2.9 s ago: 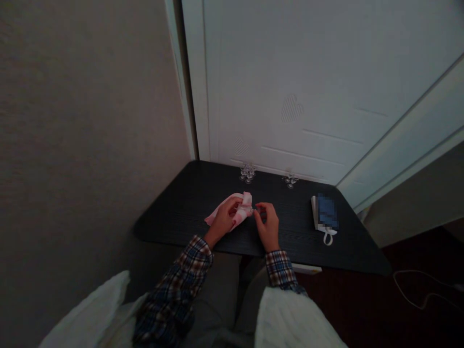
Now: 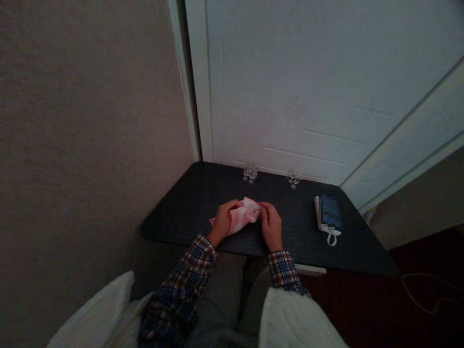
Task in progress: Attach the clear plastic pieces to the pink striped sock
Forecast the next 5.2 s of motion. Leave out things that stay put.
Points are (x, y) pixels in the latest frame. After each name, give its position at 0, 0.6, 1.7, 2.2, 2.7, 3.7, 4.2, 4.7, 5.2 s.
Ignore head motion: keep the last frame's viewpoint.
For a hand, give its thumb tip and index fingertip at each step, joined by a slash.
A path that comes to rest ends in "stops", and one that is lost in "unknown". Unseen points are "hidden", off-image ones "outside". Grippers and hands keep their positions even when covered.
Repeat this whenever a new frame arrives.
left hand: (244, 209)/(244, 207) (246, 210)/(246, 208) (243, 205)/(243, 202) (242, 205)/(242, 203) (241, 205)/(242, 202) (252, 213)/(254, 209) (250, 212)/(250, 207) stops
right hand: (259, 210)/(259, 205) (260, 210)/(260, 207) (258, 210)/(259, 206) (258, 211)/(258, 208) (260, 210)/(262, 205) (260, 211)/(260, 208) (257, 212)/(257, 207) (253, 215)/(253, 209) (251, 216)/(252, 209)

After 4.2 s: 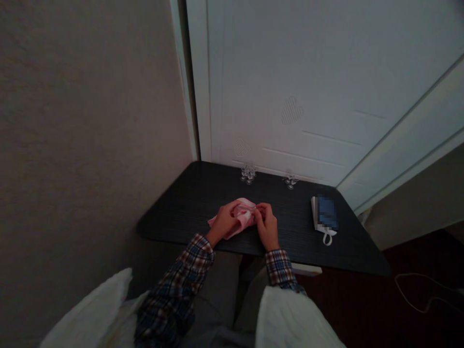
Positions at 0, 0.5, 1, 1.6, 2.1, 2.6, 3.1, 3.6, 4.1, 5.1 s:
left hand: (247, 212)/(247, 207) (246, 211)/(246, 207) (247, 210)/(247, 206) (246, 210)/(246, 205) (245, 209)/(244, 204) (244, 208)/(243, 202) (239, 202)/(241, 196) (237, 200)/(239, 197) (239, 202)/(240, 196) (241, 204)/(242, 199)

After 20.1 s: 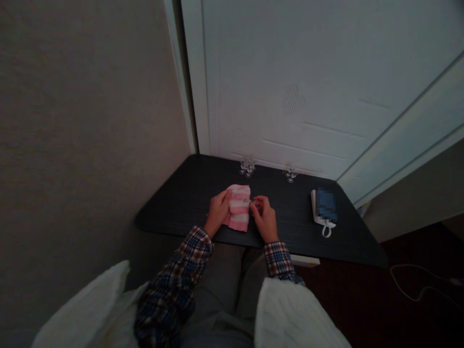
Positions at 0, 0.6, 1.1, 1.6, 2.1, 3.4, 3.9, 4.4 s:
left hand: (235, 194)/(235, 194) (238, 195)/(238, 192) (236, 196)/(237, 192) (237, 196)/(237, 192) (237, 195)/(238, 190) (244, 202)/(244, 195) stops

